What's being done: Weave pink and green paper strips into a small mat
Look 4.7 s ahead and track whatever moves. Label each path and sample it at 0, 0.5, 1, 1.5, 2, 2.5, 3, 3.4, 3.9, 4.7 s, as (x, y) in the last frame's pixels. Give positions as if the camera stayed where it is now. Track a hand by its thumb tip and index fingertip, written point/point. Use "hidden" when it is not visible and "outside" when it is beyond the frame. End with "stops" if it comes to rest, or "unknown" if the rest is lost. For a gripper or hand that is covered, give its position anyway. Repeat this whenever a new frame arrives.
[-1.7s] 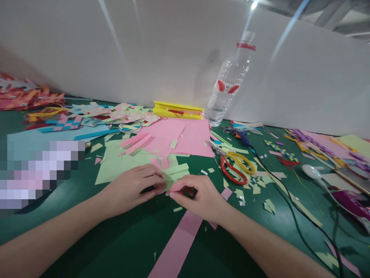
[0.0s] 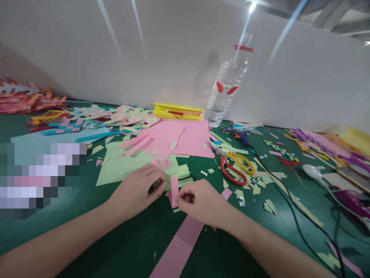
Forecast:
short pink paper strip: (175, 192) (179, 189) (174, 188) (171, 192) (170, 195) (170, 195) (170, 190) (168, 188) (173, 187) (170, 182)
left hand: (164, 183)/(160, 190) (163, 181)/(161, 187) (164, 182)/(160, 189) (165, 183)/(160, 190) (160, 181)/(165, 180) (161, 181)/(164, 185) (164, 183)/(164, 185) (163, 183)/(162, 188) (163, 183)/(162, 189) (157, 175)/(160, 178)
right hand: (181, 200)/(191, 209) (184, 195)/(193, 209) (175, 185)/(188, 201) (174, 186)/(182, 198) (173, 191)/(182, 205) (172, 193)/(179, 204) (173, 186)/(179, 196) (172, 190)/(172, 196) (177, 186)/(180, 191) (173, 195)/(172, 192)

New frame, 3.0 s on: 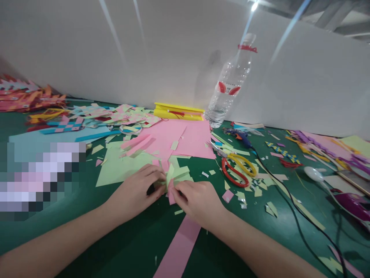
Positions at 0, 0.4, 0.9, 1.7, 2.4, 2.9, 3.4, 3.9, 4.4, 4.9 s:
green and pink woven paper mat: (175, 177) (175, 177) (172, 178) (174, 179) (174, 181) (176, 186) (174, 186) stops
short pink paper strip: (171, 192) (169, 190) (174, 189) (171, 184) (170, 176) (176, 179) (177, 178) (174, 177) (176, 175) (174, 178)
left hand: (165, 185)/(165, 187) (164, 184)/(163, 189) (164, 185)/(163, 191) (159, 177)/(161, 179) (165, 190)/(164, 181) (164, 194)/(170, 184) (164, 203)/(170, 180) (165, 202)/(170, 186) (166, 192)/(172, 184) (162, 189)/(168, 179)
right hand: (174, 188)/(180, 198) (174, 192)/(174, 198) (179, 189)/(182, 193) (175, 197)/(174, 194) (173, 199)/(173, 196) (177, 202)/(178, 207) (176, 190)/(178, 182) (171, 201)/(174, 186) (168, 205)/(172, 184) (168, 203)/(172, 183)

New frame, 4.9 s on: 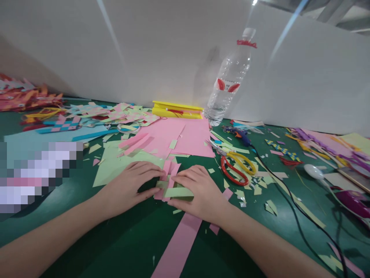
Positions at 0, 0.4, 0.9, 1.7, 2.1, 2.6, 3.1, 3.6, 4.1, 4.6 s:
green and pink woven paper mat: (172, 188) (173, 190) (173, 190) (172, 191) (172, 192) (171, 192) (168, 195) (167, 195) (162, 198) (162, 198)
left hand: (160, 188)/(166, 178) (161, 192)/(167, 182) (160, 192)/(167, 183) (162, 198)/(168, 183) (161, 198)/(169, 182) (158, 184)/(164, 178) (160, 189)/(167, 181) (161, 192)/(167, 182) (159, 194)/(169, 181) (158, 191)/(169, 188)
right hand: (166, 203)/(170, 182) (167, 202)/(170, 185) (168, 205)/(168, 185) (166, 205)/(171, 192) (166, 206)/(171, 190) (165, 216)/(166, 193) (187, 172)/(191, 179) (180, 186)/(183, 197) (180, 185)/(175, 184) (179, 186)/(177, 178)

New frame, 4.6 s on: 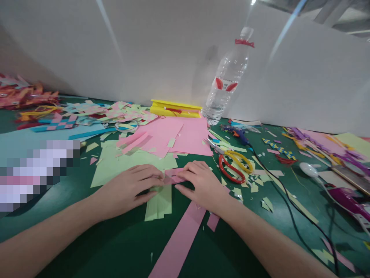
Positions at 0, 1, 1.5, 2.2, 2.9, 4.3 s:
left hand: (156, 189)/(166, 186) (157, 197)/(168, 190) (155, 195)/(167, 185) stops
right hand: (177, 184)/(175, 177) (171, 193)/(169, 175) (179, 181)/(185, 182) (174, 190)/(175, 183) (182, 177)/(175, 173) (171, 170)/(173, 184)

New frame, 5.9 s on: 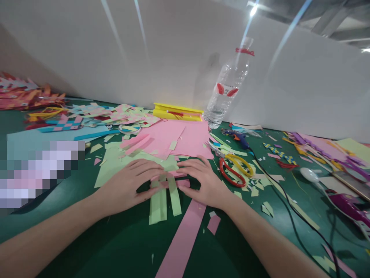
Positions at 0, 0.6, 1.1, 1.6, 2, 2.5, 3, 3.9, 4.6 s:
left hand: (160, 187)/(169, 175) (160, 190)/(167, 179) (161, 198)/(171, 179) (161, 197)/(171, 181) (154, 191)/(165, 179) (154, 188)/(164, 177) (154, 187)/(164, 181) (155, 189)/(168, 183) (154, 189)/(167, 182)
right hand: (179, 187)/(174, 175) (178, 187)/(174, 177) (178, 192)/(169, 176) (177, 191)/(170, 181) (180, 185)/(172, 177) (177, 188)/(171, 180) (177, 188)/(173, 183) (178, 186)/(173, 185) (182, 183)/(174, 179)

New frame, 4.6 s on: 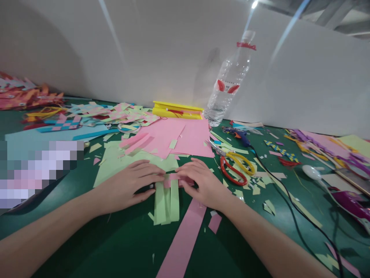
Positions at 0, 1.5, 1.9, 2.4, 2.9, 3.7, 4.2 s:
left hand: (154, 188)/(167, 181) (153, 182)/(163, 178) (156, 183)/(163, 180) (155, 184)/(165, 184) (136, 153)/(135, 139) (161, 182)/(162, 172) (165, 184)/(161, 180)
right hand: (182, 182)/(174, 178) (179, 187)/(175, 185) (179, 185)/(175, 183) (181, 186)/(177, 180) (182, 182)/(178, 181) (177, 189)/(175, 172) (177, 187)/(175, 168)

